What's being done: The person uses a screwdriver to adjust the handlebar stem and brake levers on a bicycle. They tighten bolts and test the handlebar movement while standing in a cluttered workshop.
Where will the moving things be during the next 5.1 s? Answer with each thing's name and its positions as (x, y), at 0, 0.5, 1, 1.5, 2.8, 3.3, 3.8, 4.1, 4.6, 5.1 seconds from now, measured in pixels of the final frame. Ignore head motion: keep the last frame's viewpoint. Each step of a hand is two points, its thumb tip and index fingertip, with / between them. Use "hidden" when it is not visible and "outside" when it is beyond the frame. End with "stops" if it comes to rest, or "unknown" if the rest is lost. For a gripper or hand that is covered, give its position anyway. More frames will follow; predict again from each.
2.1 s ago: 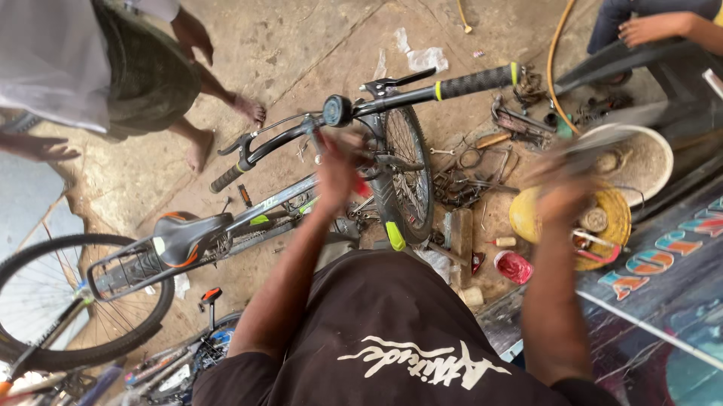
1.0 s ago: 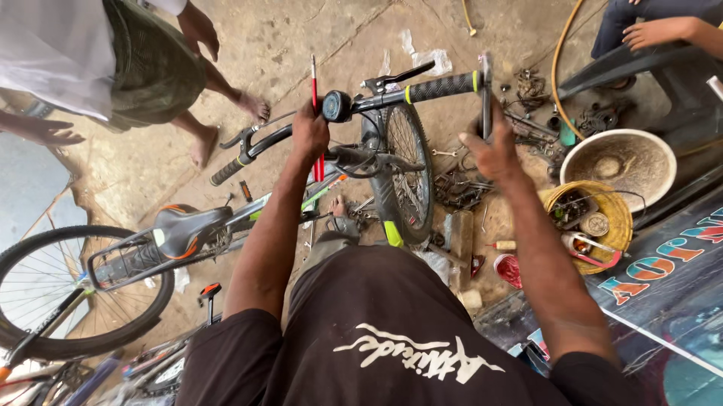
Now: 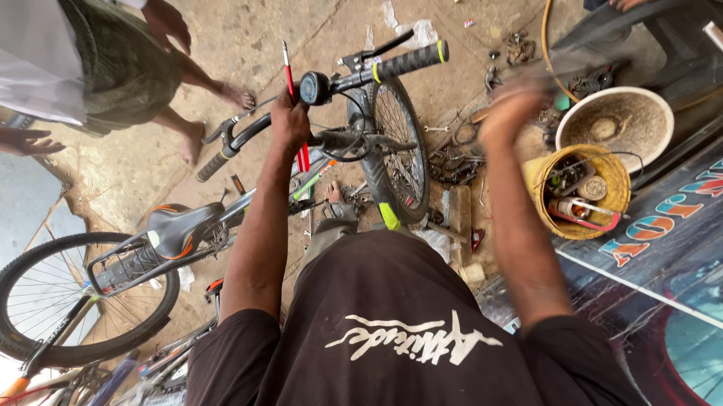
grey and green bicycle: (294, 175) (287, 176) (290, 177) (297, 168) (278, 178) (279, 170) (279, 170) (279, 170) (253, 183) (290, 140)
red-handled screwdriver: (295, 107) (294, 106) (292, 110) (290, 109) (285, 105) (337, 179) (379, 186) (351, 184) (351, 78) (316, 8)
large steel spanner: (565, 59) (453, 86) (573, 67) (460, 66) (437, 89) (395, 198) (414, 189) (460, 144) hidden hidden
left hand: (308, 94)/(307, 83) (306, 97)/(307, 87) (303, 102)/(303, 90) (301, 100)/(300, 88) (296, 89)/(297, 80) (342, 159)/(352, 154) (399, 177)/(404, 184) (363, 158)/(362, 173) (368, 83)/(352, 55) (318, 40)/(317, 28)
right hand: (474, 84)/(486, 65) (448, 107)/(450, 71) (471, 92)/(488, 77) (464, 89)/(456, 64) (415, 116)/(429, 100) (388, 210)/(389, 197) (405, 188)/(404, 170) (480, 123)/(459, 133) (485, 36)/(464, 30) (410, 71)/(403, 66)

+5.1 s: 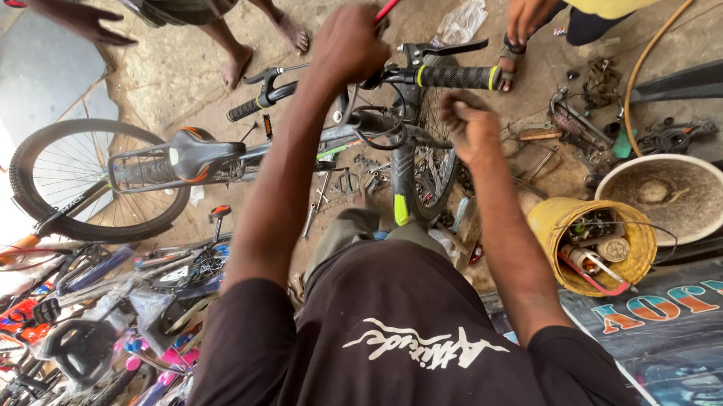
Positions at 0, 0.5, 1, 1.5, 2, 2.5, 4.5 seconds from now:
grey and green bicycle: (319, 138) (322, 141) (321, 140) (322, 140) (326, 137) (328, 136) (333, 132)
red-handled screwdriver: (382, 14) (417, 25) (400, 24) (418, 12) (421, 8) (423, 5) hidden
left hand: (374, 48)/(377, 34) (420, 60)/(410, 48) (427, 53)/(422, 37) (429, 50)/(419, 35) (431, 49)/(417, 34) (431, 46)/(417, 30) (433, 60)/(425, 53)
right hand: (459, 100)/(454, 94) (427, 77)/(426, 73) (444, 63)/(436, 63) (445, 57)/(435, 46) (446, 46)/(426, 58) (445, 53)/(423, 58) (443, 46)/(425, 50)

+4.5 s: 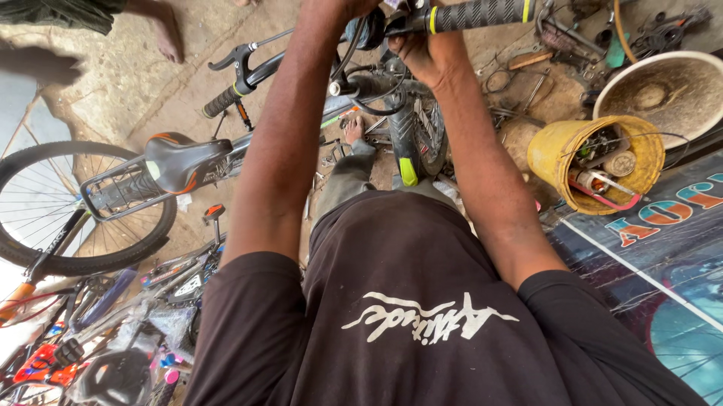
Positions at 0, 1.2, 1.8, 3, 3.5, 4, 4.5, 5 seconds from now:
grey and green bicycle: (316, 115) hidden (237, 155) (241, 113) (253, 107) (264, 101) (253, 112) (253, 112)
red-handled screwdriver: hidden hidden (335, 185) (340, 223) (300, 99) stops
small silver spanner: hidden hidden hidden (342, 169) (346, 161) (355, 162) (353, 229) (450, 229)
right hand: outside (430, 152)/(422, 161) (349, 233)/(357, 205) (333, 223)/(342, 227) (332, 164)/(339, 164) (344, 175)/(346, 175) (350, 227)/(352, 225) (443, 229)/(445, 230)

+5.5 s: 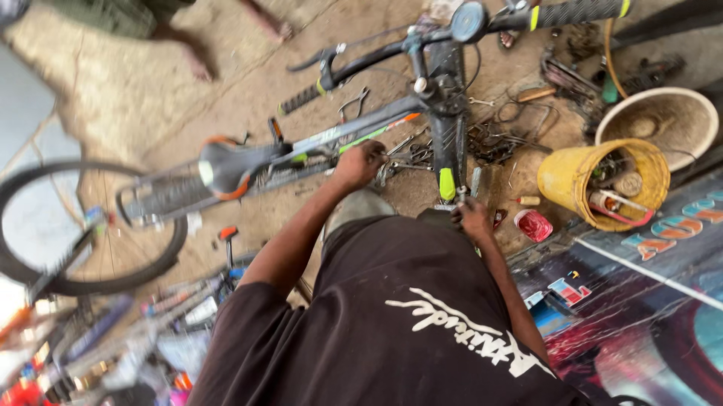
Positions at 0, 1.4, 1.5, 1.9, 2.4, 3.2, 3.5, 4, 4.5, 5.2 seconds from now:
grey and green bicycle: (333, 135) (364, 124) (362, 116) (367, 121) (361, 117) (343, 120) (345, 120) (335, 135) (338, 136) (369, 171)
small silver spanner: (462, 198) (447, 79) (458, 72) (459, 76) (487, 59) hidden hidden (498, 149) hidden hidden
left hand: (384, 161)/(382, 152) (450, 11)/outside (452, 11)/outside (455, 11)/outside (453, 15)/outside (459, 18)/outside (447, 6)/outside (538, 50)/(513, 40) (560, 202)/(555, 164) (508, 274)/(495, 263)
right hand: (458, 205)/(454, 204) (449, 47)/(443, 42) (455, 46)/(448, 44) (451, 50)/(446, 53) (497, 19)/(493, 22) (433, 79)/(431, 85) (448, 161)/(450, 183) (495, 165)/(491, 168) (505, 207)/(504, 204) (475, 199)/(472, 204)

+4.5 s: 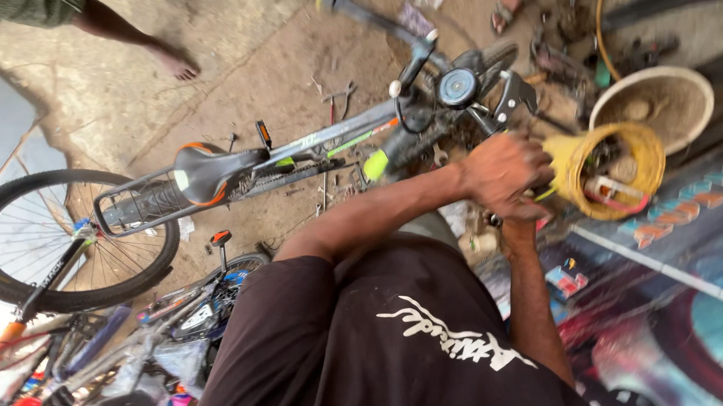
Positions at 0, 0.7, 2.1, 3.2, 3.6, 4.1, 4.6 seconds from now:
grey and green bicycle: (322, 138) (349, 176) (333, 198) (339, 181) (340, 172) (338, 181) (319, 202)
small silver spanner: hidden hidden (437, 243) (482, 142) (560, 164) hidden hidden
left hand: (545, 213)/(544, 172) (488, 282)/(475, 271) (433, 228)/(416, 215) (450, 207)/(444, 212) (467, 200)/(458, 207) (453, 205)/(439, 185) (440, 223)/(412, 208)
right hand: (494, 202)/(494, 199) (464, 196)/(460, 201) (432, 242)/(423, 236) (479, 142)/(475, 141) (551, 164)/(552, 159) (459, 207)/(448, 208) (438, 205)/(432, 223)

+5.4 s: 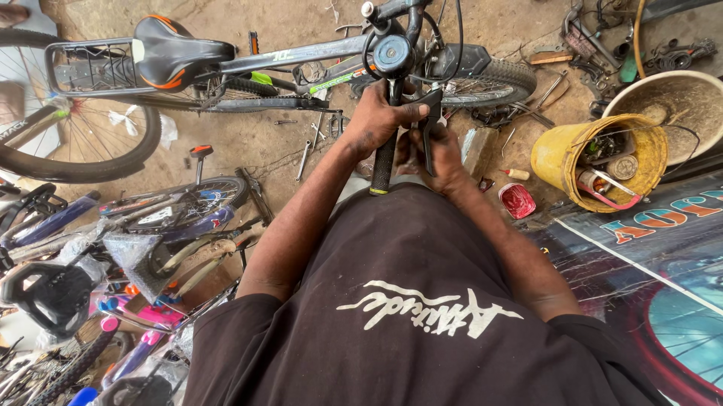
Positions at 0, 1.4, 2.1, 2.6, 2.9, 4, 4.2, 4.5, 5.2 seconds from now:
grey and green bicycle: (299, 55) (311, 52) (317, 47) (312, 50) (314, 44) (314, 49) (315, 54) (314, 49) (272, 52)
small silver spanner: hidden (457, 78) (421, 135) (429, 126) (433, 121) hidden hidden hidden (414, 80)
left hand: (427, 110)/(411, 89) (427, 92)/(413, 104) (432, 99)/(431, 104) (434, 99)/(436, 105) (430, 91)/(428, 98) (415, 100)/(396, 102) (410, 100)/(397, 107) (408, 102)/(395, 107) (394, 115)/(368, 85)
right hand: (413, 131)/(405, 135) (486, 63)/(489, 62) (428, 151)/(421, 143) (403, 152)/(401, 142) (435, 135)/(427, 128) (402, 145)/(396, 143) (397, 144)/(391, 140) (414, 135)/(409, 140) (417, 52)/(407, 50)

